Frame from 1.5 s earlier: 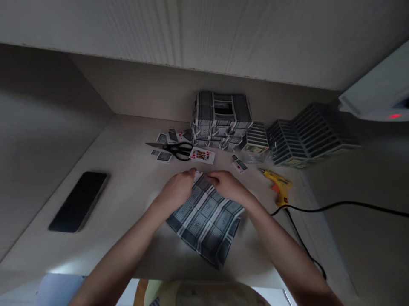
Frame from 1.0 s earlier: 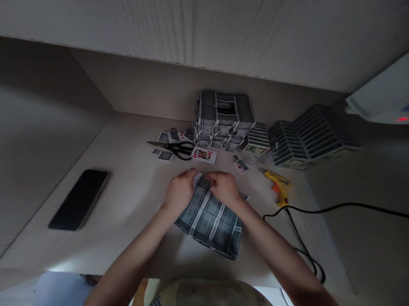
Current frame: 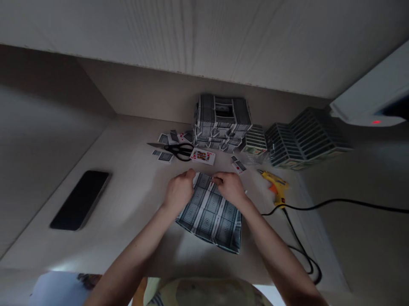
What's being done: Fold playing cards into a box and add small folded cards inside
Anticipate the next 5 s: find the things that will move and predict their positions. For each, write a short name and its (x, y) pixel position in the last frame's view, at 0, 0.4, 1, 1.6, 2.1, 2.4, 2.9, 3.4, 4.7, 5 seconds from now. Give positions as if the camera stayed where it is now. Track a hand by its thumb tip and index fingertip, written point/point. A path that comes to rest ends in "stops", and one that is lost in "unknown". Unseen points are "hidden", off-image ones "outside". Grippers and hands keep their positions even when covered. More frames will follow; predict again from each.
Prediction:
grey patterned playing-card box: (210, 213) (209, 214) (210, 214) (213, 212) (213, 212) (213, 213) (210, 213) (210, 216) (205, 230) (204, 208)
left hand: (189, 180)/(193, 177) (188, 180)/(193, 177) (194, 182)/(198, 178) (216, 214)/(214, 197) (216, 217)/(214, 195) (202, 194)/(207, 188) (187, 180)/(188, 183) (187, 181)/(187, 185) (194, 181)/(202, 193) (199, 170)/(200, 173)
right hand: (214, 180)/(210, 180) (215, 180)/(208, 180) (213, 187)/(212, 181) (211, 180)/(209, 183) (210, 179)/(208, 180) (203, 178)/(199, 176) (204, 179)/(198, 180) (203, 180)/(198, 181) (205, 182)/(203, 191) (213, 169)/(203, 171)

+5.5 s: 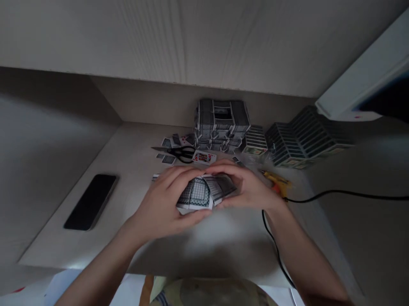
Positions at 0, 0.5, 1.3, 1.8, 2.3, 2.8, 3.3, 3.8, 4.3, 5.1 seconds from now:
grey patterned playing-card box: (203, 192) (199, 201) (198, 206) (202, 207) (203, 208) (202, 208) (202, 209) (202, 205) (203, 215) (203, 226)
left hand: (207, 210)/(205, 173) (202, 223)/(200, 183) (202, 231)/(196, 194) (205, 234)/(202, 188) (203, 233)/(200, 191) (204, 233)/(199, 191) (204, 233)/(199, 192) (206, 229)/(201, 188) (210, 178)/(205, 172) (194, 185)/(200, 185)
right hand: (217, 209)/(206, 172) (210, 217)/(204, 184) (214, 228)/(206, 189) (215, 227)/(210, 190) (215, 228)/(210, 192) (214, 228)/(210, 193) (215, 229)/(211, 194) (214, 225)/(212, 192) (215, 190)/(210, 178) (206, 189)/(205, 191)

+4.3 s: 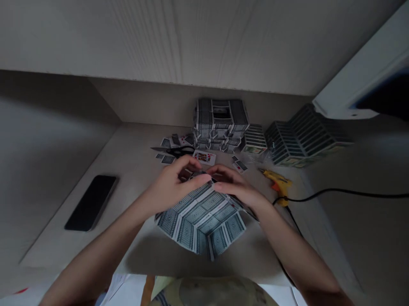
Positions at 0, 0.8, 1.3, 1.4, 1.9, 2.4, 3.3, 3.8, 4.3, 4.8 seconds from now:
grey patterned playing-card box: (201, 214) (203, 225) (203, 229) (202, 229) (201, 229) (201, 230) stops
left hand: (208, 177)/(203, 172) (193, 184)/(199, 184) (190, 189)/(197, 189) (191, 189)/(197, 190) (204, 194)/(203, 187) (202, 189)/(202, 188) (201, 190)/(199, 191) (196, 190)/(194, 192) (197, 190)/(198, 185) (199, 195)/(201, 189)
right hand: (214, 189)/(209, 177) (206, 188)/(204, 190) (203, 192)/(201, 190) (202, 191)/(199, 188) (209, 188)/(201, 192) (207, 190)/(198, 188) (203, 194)/(200, 184) (197, 200)/(193, 185) (196, 201)/(193, 182) (198, 199)/(191, 184)

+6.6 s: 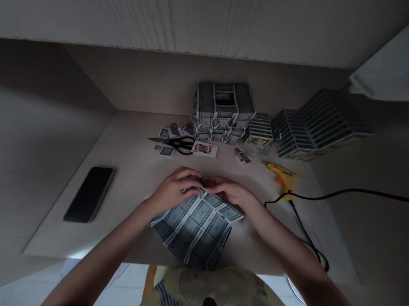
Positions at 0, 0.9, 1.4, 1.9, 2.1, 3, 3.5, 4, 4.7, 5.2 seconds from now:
left hand: (200, 193)/(204, 190) (199, 194)/(201, 190) (197, 196)/(197, 191) (197, 199)/(199, 194) (198, 196)/(199, 190) (191, 195)/(198, 195) (190, 189)/(182, 179) (187, 188)/(184, 185) (185, 188)/(184, 189) (186, 185)/(187, 180)
right hand: (207, 193)/(196, 181) (208, 196)/(194, 182) (206, 197)/(194, 182) (204, 196)/(194, 182) (203, 197)/(194, 182) (203, 198)/(193, 181) (198, 198)/(189, 181) (199, 199)/(191, 181) (197, 201)/(190, 181) (195, 194)/(190, 186)

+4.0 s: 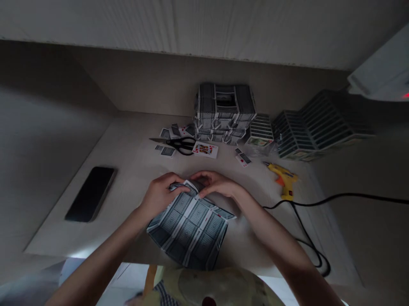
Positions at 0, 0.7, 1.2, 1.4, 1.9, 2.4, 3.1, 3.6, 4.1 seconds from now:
grey patterned playing-card box: (190, 226) (190, 227) (191, 227) (190, 227) (191, 228) (195, 197) (194, 196) (196, 200) (192, 200)
left hand: (188, 188)/(184, 185) (186, 188)/(185, 189) (187, 185)/(187, 180) (189, 190)/(195, 189) (192, 190)/(196, 191) (183, 169)/(189, 170) (189, 168)/(189, 165) (196, 171)/(192, 157) (195, 169)/(196, 161)
right hand: (199, 199)/(191, 181) (198, 201)/(191, 181) (196, 193)/(190, 186) (194, 193)/(193, 182) (202, 184)/(195, 184) (225, 172)/(206, 188) (201, 185)/(194, 171) (204, 189)/(218, 158) (201, 182)/(208, 154)

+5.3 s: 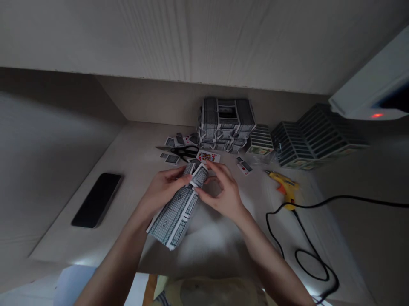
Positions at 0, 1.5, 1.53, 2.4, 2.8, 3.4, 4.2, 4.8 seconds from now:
left hand: (193, 177)/(195, 172) (193, 177)/(194, 169) (193, 177)/(194, 169) (195, 179)/(194, 170) (196, 174)/(185, 160) (191, 172)/(190, 168) stops
right hand: (200, 190)/(206, 161) (201, 193)/(197, 181) (201, 192)/(197, 181) (201, 172)/(203, 170) (200, 173)/(202, 169) (201, 173)/(206, 172) (200, 174)/(200, 171) (201, 172)/(201, 169)

